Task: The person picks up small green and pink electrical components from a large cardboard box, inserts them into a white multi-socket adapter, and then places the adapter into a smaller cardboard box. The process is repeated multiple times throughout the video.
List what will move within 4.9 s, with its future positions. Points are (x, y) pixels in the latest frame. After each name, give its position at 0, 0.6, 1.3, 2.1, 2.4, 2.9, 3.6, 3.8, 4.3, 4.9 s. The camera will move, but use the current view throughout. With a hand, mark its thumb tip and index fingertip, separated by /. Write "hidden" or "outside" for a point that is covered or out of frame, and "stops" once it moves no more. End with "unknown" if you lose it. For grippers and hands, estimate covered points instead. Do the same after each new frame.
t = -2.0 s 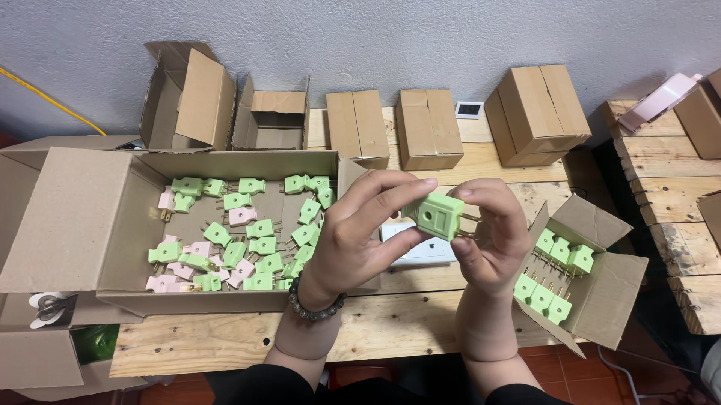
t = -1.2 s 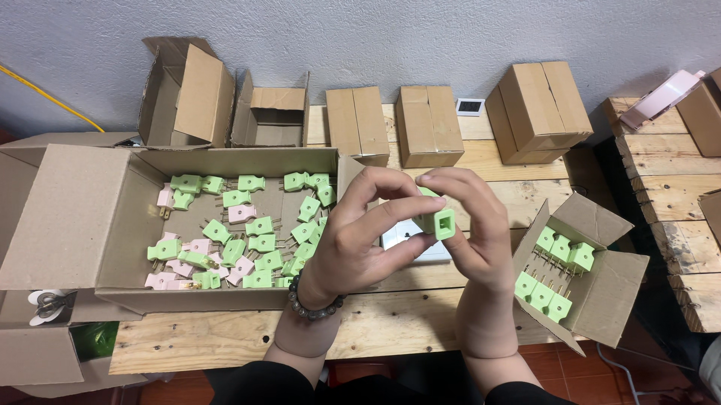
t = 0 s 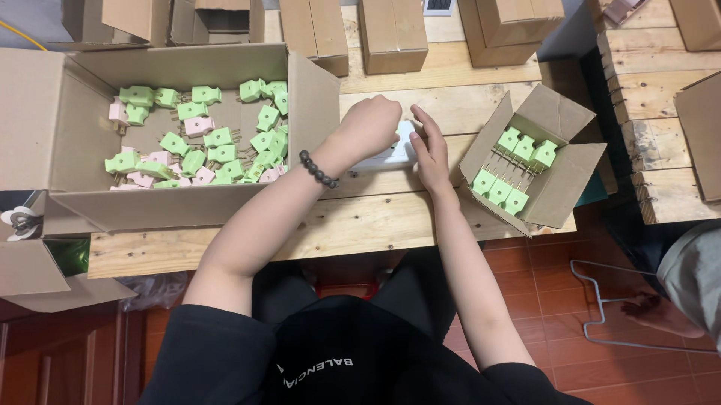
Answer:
green two-pin plug: hidden hidden hidden (367, 143) (385, 110) (537, 131) (531, 143) stops
green two-pin plug: (217, 137) (217, 137) (217, 137) (217, 137) (217, 137) (217, 137) (217, 137) (217, 137) (217, 137) (237, 134)
left hand: (390, 134)/(386, 130) (395, 137)/(396, 135) (351, 131)/(374, 124) (364, 150)/(361, 137) (394, 128)/(382, 107) (532, 152)/(521, 135) (509, 148)/(512, 144) (528, 154)/(538, 127) (245, 109)/(241, 102) (245, 146)/(230, 137)
right hand: (412, 136)/(410, 112) (407, 136)/(396, 121) (407, 133)/(397, 120) (408, 136)/(399, 121) (414, 136)/(404, 122) (408, 130)/(400, 117) (410, 130)/(401, 115) (405, 133)/(399, 119) (415, 139)/(406, 124) (414, 143)/(404, 129)

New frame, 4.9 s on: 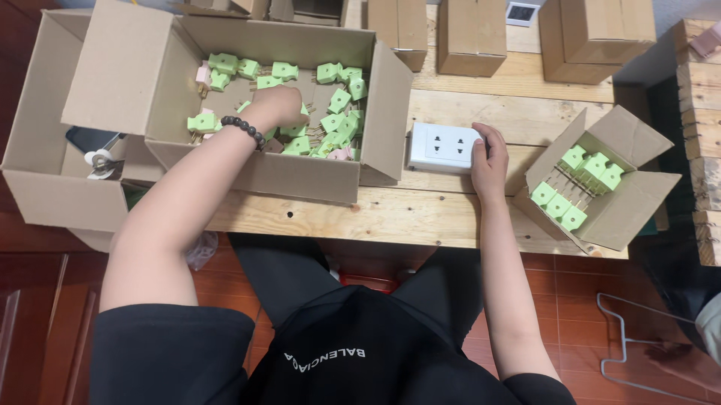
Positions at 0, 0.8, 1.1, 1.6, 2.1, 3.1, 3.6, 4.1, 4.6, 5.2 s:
green two-pin plug: (302, 110) (372, 164) (453, 193) (474, 118) (481, 107) (472, 97) (481, 96) (485, 100) (474, 85) (469, 98)
left hand: (307, 122)/(293, 112) (382, 187)/(387, 147) (451, 221)/(477, 171) (457, 127)/(471, 88) (460, 138)/(462, 92) (453, 94)/(474, 64) (467, 120)/(481, 60) (478, 107)/(489, 62) (466, 91)/(477, 49) (462, 120)/(460, 69)
right hand: (477, 143)/(469, 128) (433, 158)/(451, 133) (448, 216)/(486, 168) (476, 143)/(493, 112) (486, 144)/(502, 94) (462, 130)/(490, 96) (475, 140)/(508, 89) (453, 110)/(476, 80) (480, 115)/(498, 80) (469, 128)/(486, 107)

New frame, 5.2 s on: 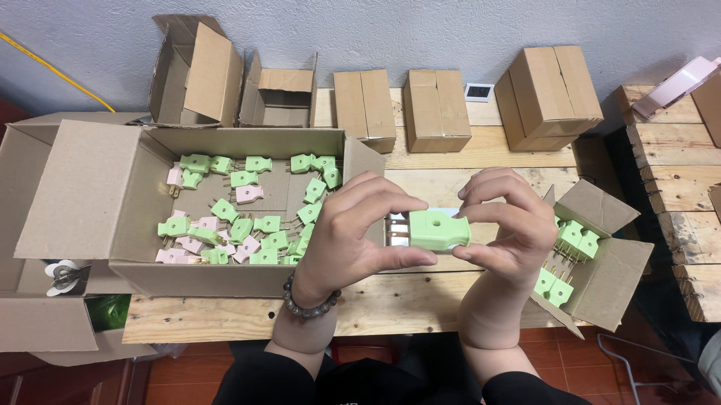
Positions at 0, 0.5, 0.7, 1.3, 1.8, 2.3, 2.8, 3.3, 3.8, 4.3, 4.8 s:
green two-pin plug: (438, 230) (438, 218) (441, 218) (439, 217) (446, 217) (440, 212) (443, 214) (441, 220) (439, 214) (423, 210) (412, 209)
left hand: (434, 258)/(424, 206) (425, 225)/(437, 189) (430, 233)/(433, 191) (420, 225)/(431, 204) (439, 254)/(433, 206) (425, 214)/(437, 183) (424, 227)/(429, 184) (427, 225)/(435, 188) (430, 242)/(423, 193) (438, 229)/(435, 187) (422, 221)/(421, 174)
right hand: (442, 250)/(457, 222) (437, 245)/(452, 214) (451, 242)/(461, 206) (452, 220)/(459, 204) (466, 216)/(447, 185) (438, 239)/(456, 210) (451, 241)/(470, 206) (441, 251)/(458, 226) (458, 223)/(452, 187) (435, 206)/(427, 177) (429, 226)/(443, 196)

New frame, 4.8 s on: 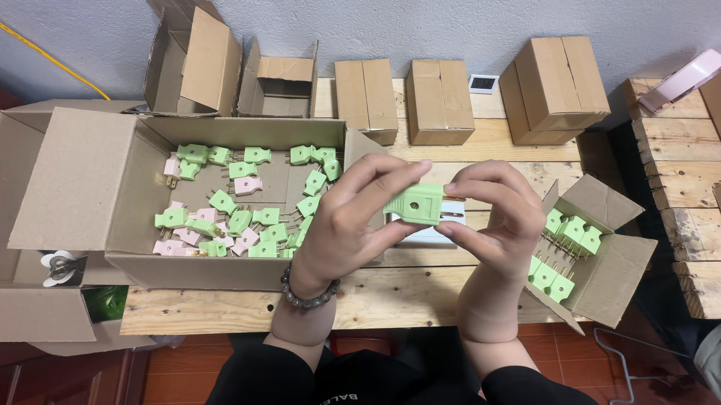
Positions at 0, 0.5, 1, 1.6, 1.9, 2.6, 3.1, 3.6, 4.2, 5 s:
green two-pin plug: (416, 204) (426, 210) (434, 209) (435, 212) (430, 214) (431, 196) (430, 203) (432, 214) (456, 225) hidden
left hand: (426, 217)/(426, 168) (431, 233)/(427, 191) (432, 225)/(439, 188) (429, 246)/(415, 176) (420, 227)/(409, 193) (422, 213)/(424, 168) (429, 214)/(432, 183) (429, 236)/(430, 187) (451, 239)/(445, 223) (444, 209)/(443, 214)
right hand: (432, 222)/(448, 191) (434, 219)/(444, 189) (438, 209)/(446, 177) (459, 230)/(459, 204) (446, 227)/(449, 218) (440, 202)/(454, 177) (440, 241)/(450, 182) (453, 234)/(454, 186) (463, 214)/(456, 201) (457, 212)/(443, 200)

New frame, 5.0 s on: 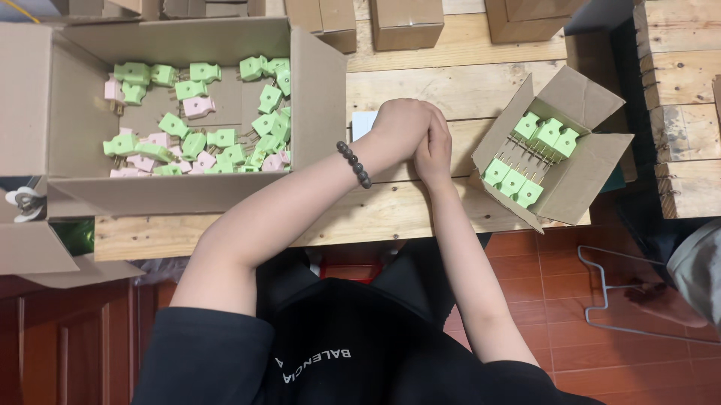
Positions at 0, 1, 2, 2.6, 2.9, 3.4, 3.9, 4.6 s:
green two-pin plug: hidden hidden (526, 94) (532, 110) (534, 115) (532, 125) stops
green two-pin plug: (269, 98) (269, 98) (269, 98) (269, 98) (269, 98) (269, 98) (269, 98) (253, 74)
left hand: (414, 126)/(413, 132) (382, 129)/(382, 126) (535, 125)/(512, 108) (528, 125)/(533, 124) (520, 139)/(524, 136) (427, 108)/(432, 81) (226, 109)/(234, 96) (258, 96)/(248, 67)

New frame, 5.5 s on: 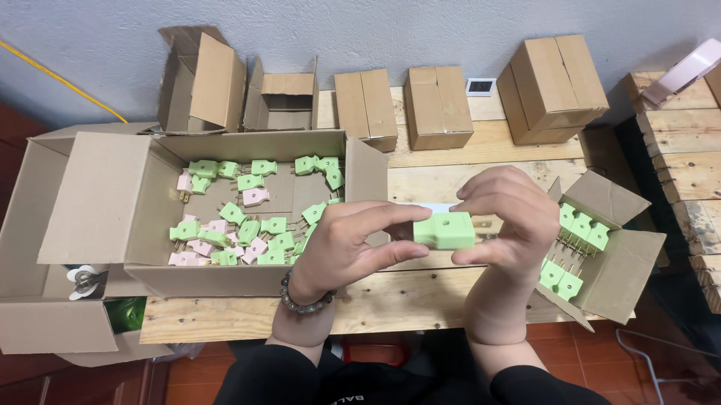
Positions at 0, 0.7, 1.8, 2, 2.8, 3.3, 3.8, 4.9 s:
green two-pin plug: (446, 231) (435, 224) (431, 219) (430, 222) (430, 225) (440, 228) (434, 231) (427, 219)
left hand: (418, 247)/(426, 216) (410, 232)/(416, 200) (425, 236)/(422, 195) (427, 240)/(414, 191) (426, 253)/(410, 202) (434, 233)/(437, 204) (428, 253)/(419, 210) (415, 240)/(409, 189)
right hand: (439, 264)/(456, 215) (429, 246)/(450, 203) (446, 244)/(454, 187) (453, 236)/(452, 203) (446, 247)/(447, 214) (427, 253)/(437, 230) (450, 243)/(447, 208) (432, 245)/(450, 198)

